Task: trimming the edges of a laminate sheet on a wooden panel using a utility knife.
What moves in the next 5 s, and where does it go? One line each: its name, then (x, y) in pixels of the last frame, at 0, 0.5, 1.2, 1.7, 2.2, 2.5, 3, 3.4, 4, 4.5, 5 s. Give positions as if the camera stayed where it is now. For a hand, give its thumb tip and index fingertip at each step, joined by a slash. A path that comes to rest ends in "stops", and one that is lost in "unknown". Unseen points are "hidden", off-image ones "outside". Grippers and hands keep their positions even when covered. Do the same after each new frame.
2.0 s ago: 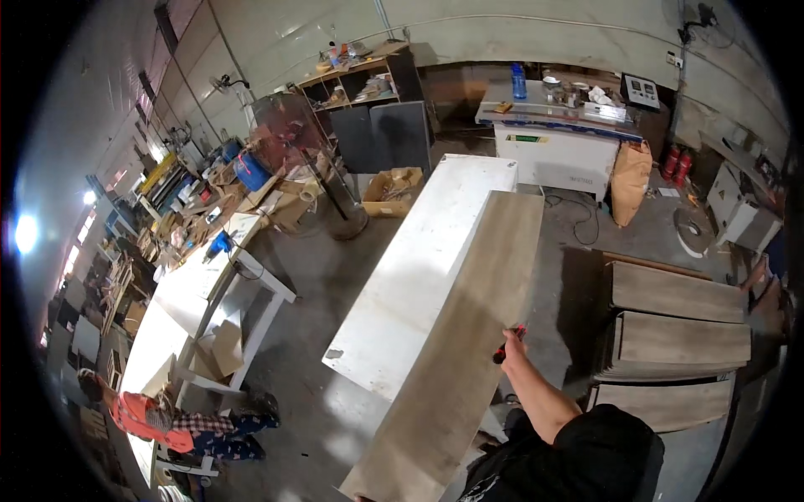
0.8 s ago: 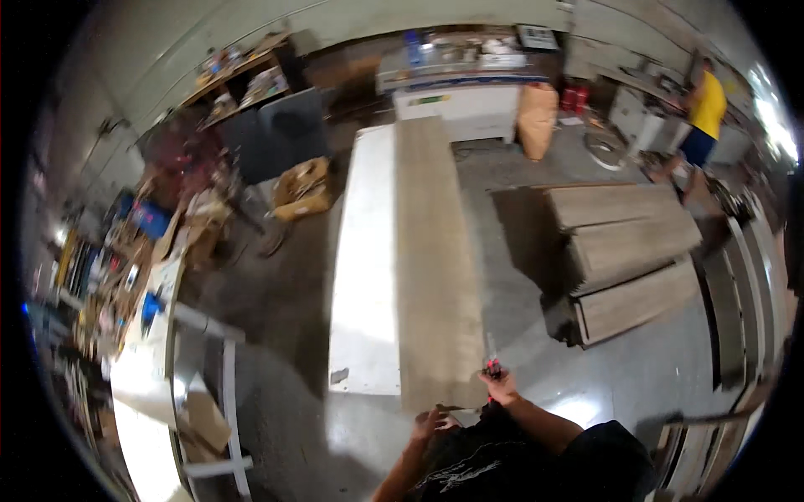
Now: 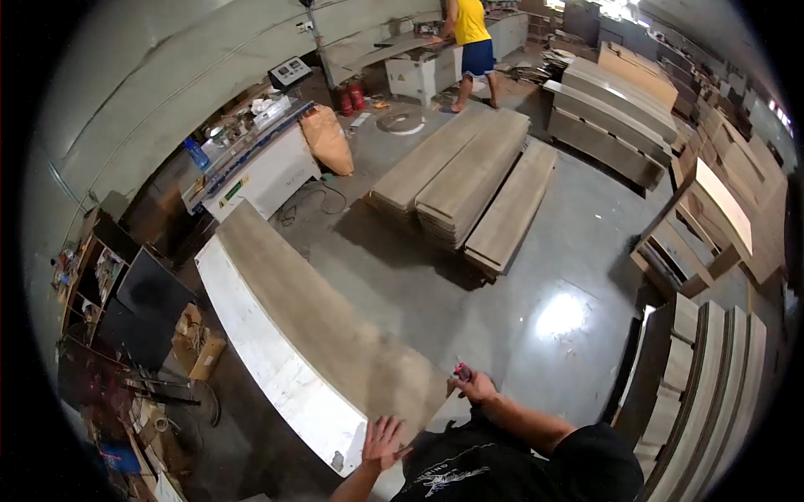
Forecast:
long wood-grain laminated panel: (317, 314) (317, 333) stops
red and black utility knife: (464, 373) (467, 444) (418, 454) (423, 453) (430, 454) (430, 453) (430, 451) (430, 452) (452, 465) (465, 483) outside
left hand: (410, 444)/(402, 423) (418, 444)/(415, 422) (380, 374)/(370, 357) (378, 371)/(369, 354) (380, 372)/(369, 355) (379, 371)/(369, 354) (380, 371)/(370, 353) (379, 371)/(370, 352) (379, 371)/(370, 353) (385, 384)/(378, 363) (408, 440)/(415, 419)
right hand: (451, 378)/(456, 374) (461, 440)/(463, 434) (416, 458)/(423, 453) (426, 459)/(429, 450) (435, 461)/(433, 452) (430, 459)/(436, 449) (430, 455)/(434, 449) (430, 457)/(435, 449) (449, 469)/(456, 462) (459, 486)/(469, 483) outside

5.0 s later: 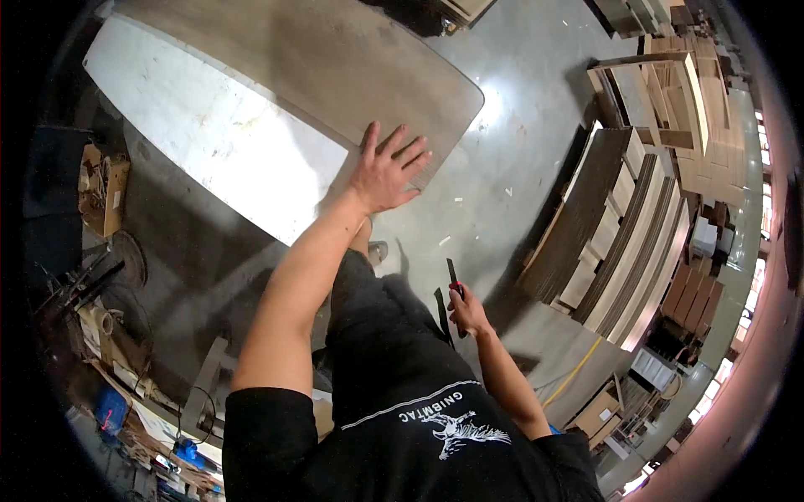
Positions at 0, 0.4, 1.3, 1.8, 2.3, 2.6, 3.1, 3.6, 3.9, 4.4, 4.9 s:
red and black utility knife: (457, 294) (450, 316) (425, 207) (425, 208) (423, 208) (423, 206) (421, 211) (447, 173) (487, 122) (467, 150) (492, 129)
left hand: (413, 191)/(428, 154) (396, 149)/(404, 121) (392, 143)/(390, 107) (390, 149)/(388, 110) stops
right hand: (451, 290)/(451, 287) (448, 313)/(442, 312) (424, 210)/(432, 206) (421, 210)/(429, 205) (418, 211)/(427, 205) (418, 210)/(427, 205) (418, 212)/(427, 208) (443, 177)/(452, 175) (482, 124)/(485, 128) (468, 151)/(472, 147) (494, 133)/(496, 125)

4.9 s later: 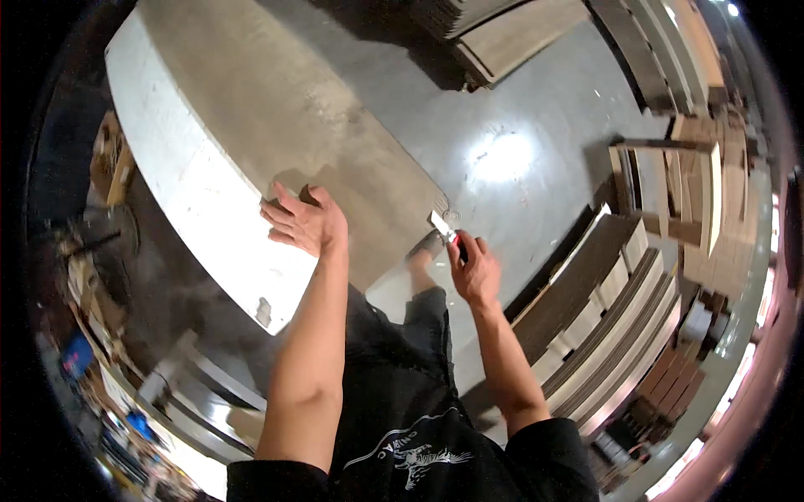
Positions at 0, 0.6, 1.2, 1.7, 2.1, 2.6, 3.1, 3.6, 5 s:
red and black utility knife: (454, 238) (467, 203) (443, 175) (331, 66) (374, 99) (313, 45) outside outside outside
right hand: (453, 244)/(459, 234) (463, 211)/(467, 202) (435, 182)/(437, 167) (330, 71)/(342, 70) (367, 101)/(371, 94) (308, 48)/(318, 44) outside outside outside

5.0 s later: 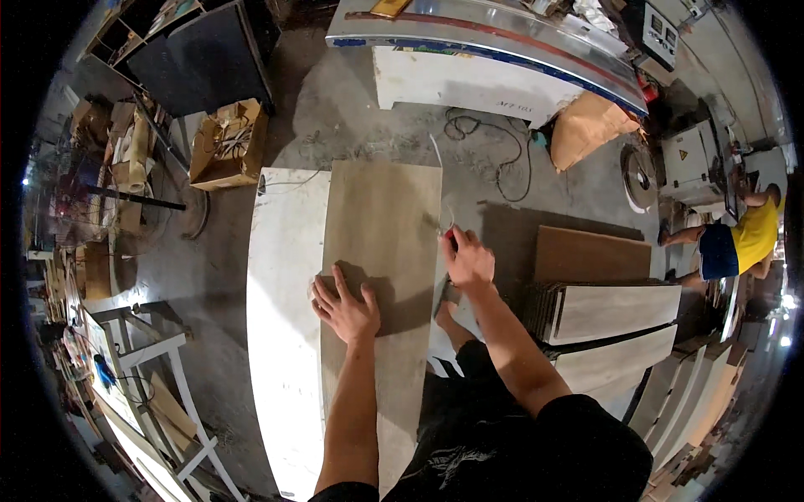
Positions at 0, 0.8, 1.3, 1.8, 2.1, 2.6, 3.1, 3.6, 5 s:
red and black utility knife: (450, 236) (475, 292) (472, 172) (452, 170) (462, 161) (481, 172) (495, 176) (501, 198) (493, 178)
left hand: (363, 283)/(334, 265) (361, 288)/(334, 265) (363, 290)/(335, 270) (375, 165)/(358, 153) (374, 164)/(364, 158) (374, 164)/(367, 160) (372, 168)/(366, 164) (366, 167)/(356, 158) (394, 246)/(376, 222)
right hand: (444, 235)/(454, 232) (477, 278)/(472, 278) (465, 177)/(464, 174) (452, 175)/(452, 170) (464, 166)/(463, 160) (482, 176)/(479, 168) (495, 183)/(492, 175) (496, 205)/(500, 189) (437, 175)/(452, 178)

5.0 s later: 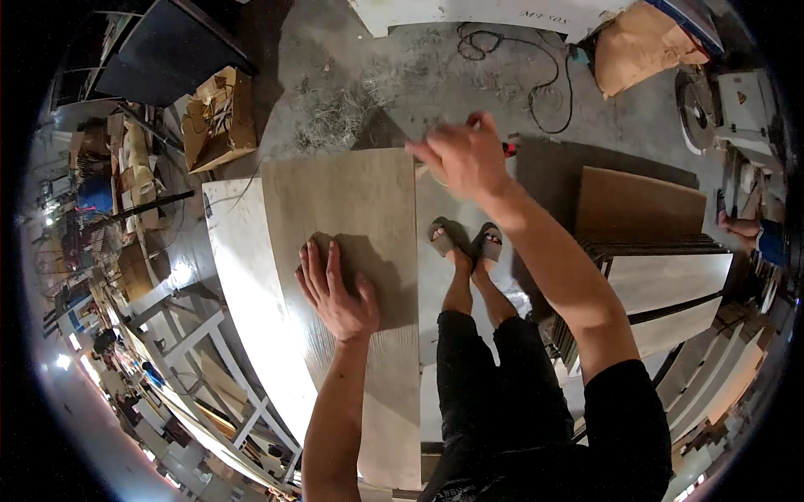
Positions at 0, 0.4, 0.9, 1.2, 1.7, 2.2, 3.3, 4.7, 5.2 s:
long wood-grain laminated panel: (358, 326) (358, 326) (358, 326) (358, 326) (358, 326) (358, 326) (380, 407) (377, 426) (373, 421)
red and black utility knife: (505, 148) (439, 158) (445, 159) (423, 158) (473, 359) (477, 366) (451, 462) (444, 483) (434, 486)
right hand: (413, 153)/(439, 151) (416, 153)/(420, 147) (442, 162)/(437, 140) (427, 168)/(410, 153) (429, 378)/(412, 375) (432, 363)/(420, 358) (427, 466)/(419, 467) (423, 484)/(417, 485) (415, 484)/(412, 483)

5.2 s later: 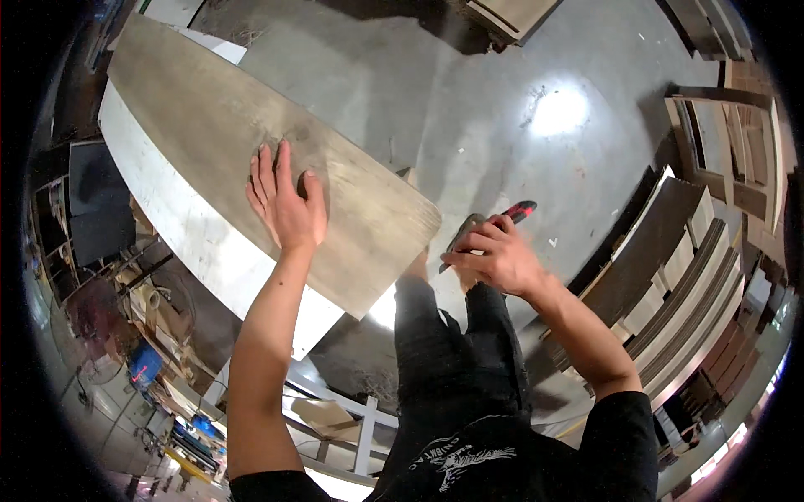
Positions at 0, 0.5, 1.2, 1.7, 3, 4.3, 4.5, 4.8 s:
long wood-grain laminated panel: (245, 157) (247, 142) (250, 140) (251, 120) (247, 131) (195, 112) (201, 170) (234, 161)
red and black utility knife: (507, 218) (467, 275) (436, 308) (414, 340) (600, 305) outside outside (118, 108)
left hand: (308, 172)/(284, 140) (312, 165)/(286, 135) (311, 162)/(285, 131) (336, 182)/(326, 144) (494, 247)/(492, 231) (316, 263)/(261, 230) (274, 332)/(256, 326) (243, 298)/(257, 321)
right hand: (470, 254)/(446, 247) (419, 270)/(407, 255) (390, 299)/(377, 287) (409, 346)/(416, 331) (605, 292)/(594, 268) outside outside (130, 121)/(109, 140)

